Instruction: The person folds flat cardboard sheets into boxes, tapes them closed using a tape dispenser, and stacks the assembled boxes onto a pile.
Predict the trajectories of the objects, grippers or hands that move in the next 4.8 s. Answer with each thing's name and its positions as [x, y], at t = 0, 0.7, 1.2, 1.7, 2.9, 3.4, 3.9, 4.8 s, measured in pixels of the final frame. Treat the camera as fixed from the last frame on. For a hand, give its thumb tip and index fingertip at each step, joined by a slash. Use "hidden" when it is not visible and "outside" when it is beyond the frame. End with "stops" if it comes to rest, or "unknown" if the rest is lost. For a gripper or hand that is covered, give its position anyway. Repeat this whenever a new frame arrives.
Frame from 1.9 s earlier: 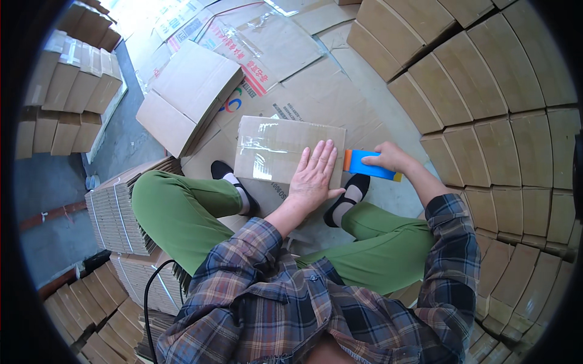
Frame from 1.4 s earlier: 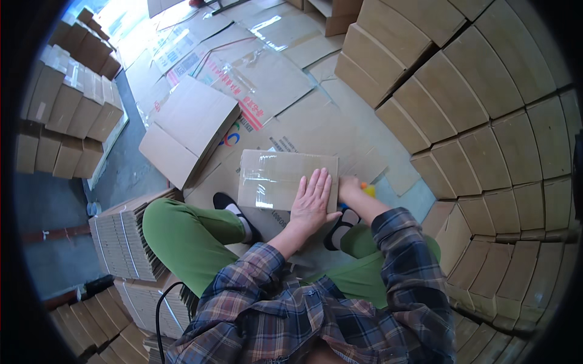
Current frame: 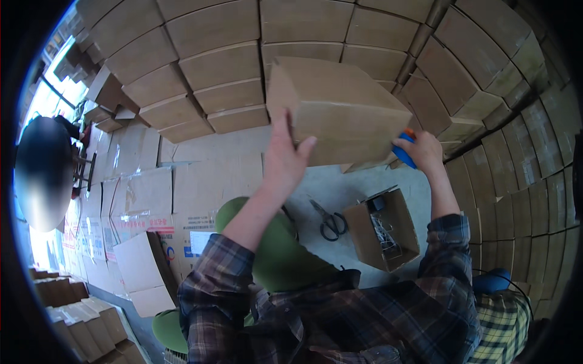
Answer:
blue and orange tape dispenser: [406, 149] [384, 173] [339, 138] [323, 148] [188, 203] [189, 203] [180, 205] [192, 211]
taped cardboard box: [335, 113] [369, 119] stops
foldable brown cardboard box: [143, 273] [143, 273] [143, 273] [143, 273] [143, 273] [142, 281] [140, 278] [168, 266]
left hand: [311, 140]/[283, 110] [336, 180]/[333, 159] [172, 223]/[172, 215] [220, 253]/[219, 248] [178, 299]/[177, 310] [181, 282]/[164, 284] [162, 280]/[158, 278] [193, 292]/[184, 288]
right hand: [394, 143]/[411, 141] [383, 166]/[396, 168] [344, 127]/[344, 136] [324, 131]/[325, 137] [183, 193]/[194, 196] [184, 193]/[194, 196] [173, 193]/[185, 196] [179, 206]/[183, 202]

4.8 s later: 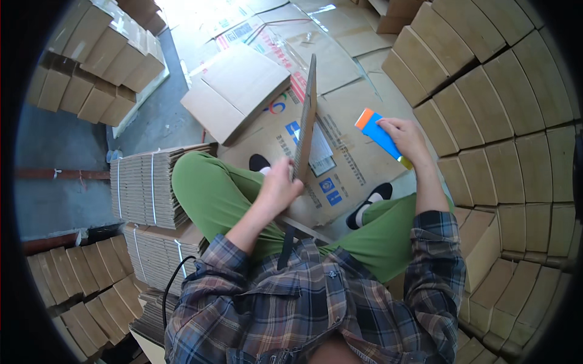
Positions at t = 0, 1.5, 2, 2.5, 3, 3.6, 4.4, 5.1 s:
blue and orange tape dispenser: [383, 137] [369, 193] [386, 161] [385, 169] [381, 175] [383, 181] [381, 181] [387, 179]
foldable brown cardboard box: [307, 127] [327, 154] [338, 142] [336, 143] [331, 141] [331, 144] stops
left hand: [291, 168]/[289, 154] [320, 129]/[320, 101] [322, 153]/[326, 132] [343, 190]/[327, 186] [342, 165]/[326, 168] [347, 179]/[352, 159] [347, 114]/[341, 88] [368, 132]/[352, 120]
right hand: [386, 123]/[383, 123] [343, 179]/[357, 179] [363, 139]/[372, 144] [362, 146]/[372, 153] [357, 149]/[366, 157] [360, 151]/[367, 162] [358, 150]/[366, 162] [355, 152]/[365, 163]

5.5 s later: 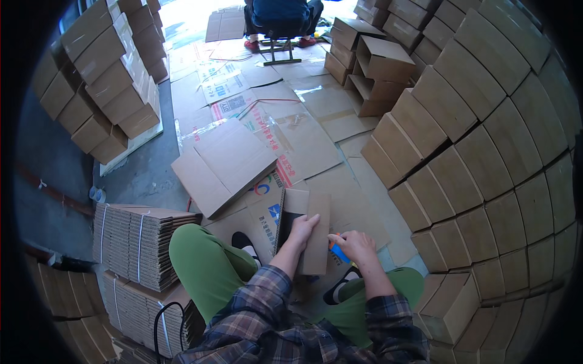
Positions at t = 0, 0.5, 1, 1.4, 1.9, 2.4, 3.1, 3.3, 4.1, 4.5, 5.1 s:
blue and orange tape dispenser: [346, 250] [345, 249] [340, 254] [348, 244] [359, 229] [307, 208] [307, 212] [312, 213] [318, 215] [319, 215] [312, 217]
left hand: [321, 215]/[323, 218] [302, 227]/[294, 209] [311, 244]/[304, 221] [312, 242]/[304, 222] [314, 243]/[307, 223] [313, 246]/[307, 230] [281, 208]/[284, 209] [269, 207]/[272, 210] [280, 218]/[278, 215] [324, 258]/[324, 249] [324, 267]/[333, 254]

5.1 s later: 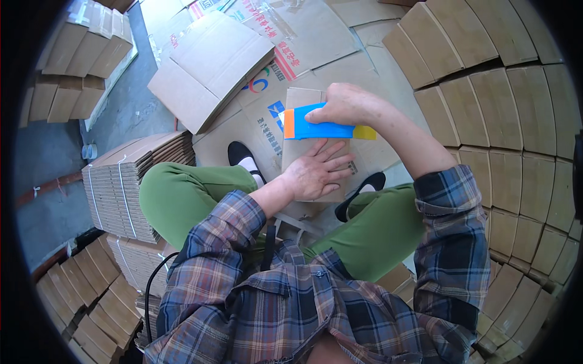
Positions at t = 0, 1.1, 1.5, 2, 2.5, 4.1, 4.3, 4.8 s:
blue and orange tape dispenser: [323, 124] [373, 135] [362, 137] [387, 170] [353, 192] [367, 174] [405, 179] [373, 168]
left hand: [337, 187]/[350, 171] [334, 186]/[344, 172] [337, 185]/[349, 167] [311, 147]/[330, 146] [307, 167]/[316, 168] unknown
right hand: [312, 119]/[335, 112] [374, 133]/[381, 131] [357, 135]/[368, 124] [399, 170]/[399, 169] [360, 191]/[367, 188] [369, 175]/[380, 167] [412, 182]/[416, 176] [370, 167]/[381, 161]

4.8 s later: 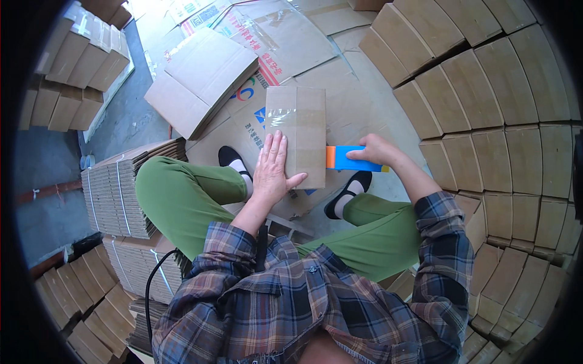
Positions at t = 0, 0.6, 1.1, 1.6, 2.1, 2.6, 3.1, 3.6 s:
blue and orange tape dispenser: [355, 158] [350, 155] [349, 115] [330, 85] [353, 149] [326, 156] [325, 140] [322, 141]
foldable brown cardboard box: [296, 137] [295, 137] [304, 141] [317, 143] [312, 144] [312, 144] [312, 144] [320, 144]
left hand: [304, 176]/[284, 136] [277, 149]/[264, 137] [299, 158]/[287, 152] [320, 159]/[323, 174] [281, 128]/[308, 137] [284, 138]/[289, 143] [239, 127]/[244, 133] [274, 135]/[274, 138]
right hand: [351, 157]/[362, 152] [325, 151]/[326, 151] [324, 110]/[339, 111] [318, 92]/[335, 87] [362, 142]/[366, 147] [331, 155]/[343, 154] [318, 137]/[336, 132] [313, 135]/[335, 129]

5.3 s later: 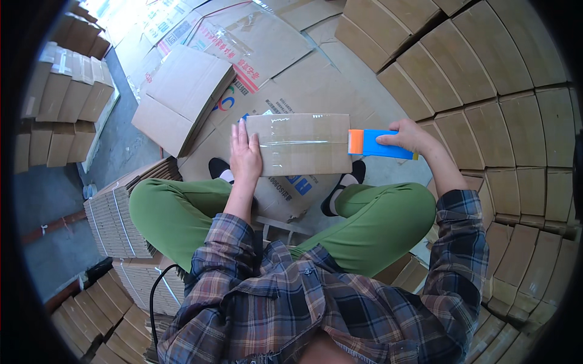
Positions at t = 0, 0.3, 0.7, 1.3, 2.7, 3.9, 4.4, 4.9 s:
blue and orange tape dispenser: [383, 144] [380, 142] [400, 148] [377, 142] [365, 142] [449, 259] [444, 255] [451, 228]
foldable brown cardboard box: [300, 146] [297, 145] [298, 145] [296, 144] [280, 135] [489, 224] stops
left hand: [257, 135]/[244, 120] [351, 169]/[338, 129] [355, 172]/[342, 132] [356, 172]/[344, 131] [237, 131]/[238, 136] [438, 234]/[447, 218] [445, 217]/[452, 206] [358, 117]/[361, 108]
right hand: [379, 142]/[389, 141] [378, 141]/[389, 139] [404, 147]/[409, 145] [368, 138]/[380, 134] [340, 165]/[335, 150] [458, 247]/[461, 250] [455, 243]/[452, 244] [465, 215]/[463, 213]

